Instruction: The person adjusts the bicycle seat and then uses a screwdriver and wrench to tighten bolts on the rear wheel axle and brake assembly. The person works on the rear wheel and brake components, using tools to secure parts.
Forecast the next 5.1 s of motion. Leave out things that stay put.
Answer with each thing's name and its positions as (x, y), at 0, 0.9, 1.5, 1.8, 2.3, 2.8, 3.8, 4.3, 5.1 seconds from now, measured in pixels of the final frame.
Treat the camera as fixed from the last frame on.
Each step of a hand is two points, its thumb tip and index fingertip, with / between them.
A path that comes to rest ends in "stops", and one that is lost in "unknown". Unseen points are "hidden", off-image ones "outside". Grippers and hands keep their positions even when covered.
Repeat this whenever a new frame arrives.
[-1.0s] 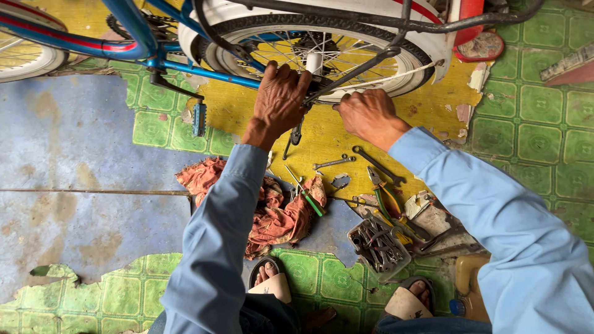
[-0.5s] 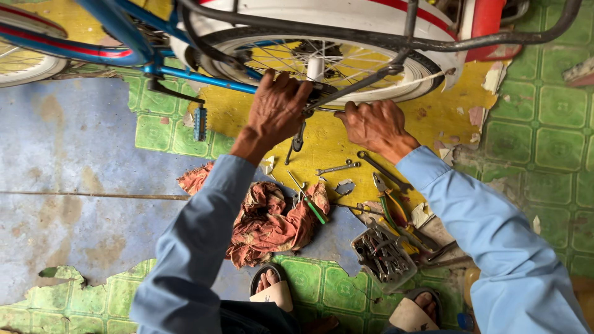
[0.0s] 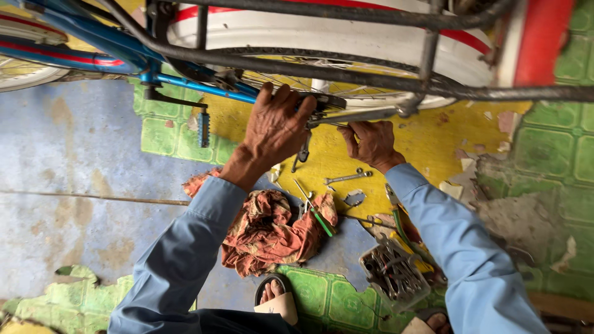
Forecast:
large silver open-end wrench: (342, 127) (344, 123) (342, 124) (344, 126) (340, 123) (392, 143) hidden hidden hidden
left hand: (301, 121)/(308, 107) (310, 126)/(305, 98) (308, 118)/(307, 101) (312, 129)/(308, 102) (309, 127)/(307, 103) (297, 117)/(309, 98) (306, 121)/(310, 119) (313, 122)/(312, 124) (319, 121)/(306, 116)
right hand: (341, 128)/(345, 125) (347, 129)/(366, 126) (348, 129)/(365, 126) (345, 127)/(350, 122) (339, 125)/(348, 129) (393, 145)/(403, 150) (327, 116)/(323, 111) (330, 116)/(327, 113) (335, 113)/(332, 110)

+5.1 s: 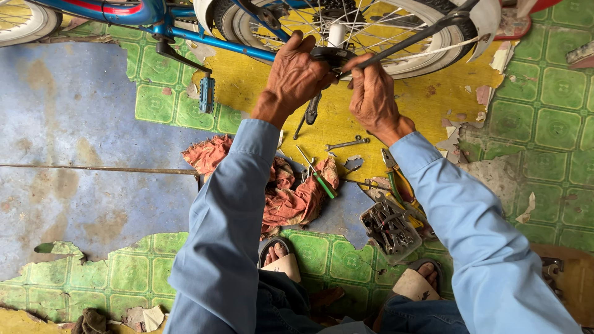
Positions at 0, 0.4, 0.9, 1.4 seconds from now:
right hand: (354, 67)/(351, 65) (365, 77)/(364, 72) (357, 136)/(358, 135) (351, 139)/(361, 138)

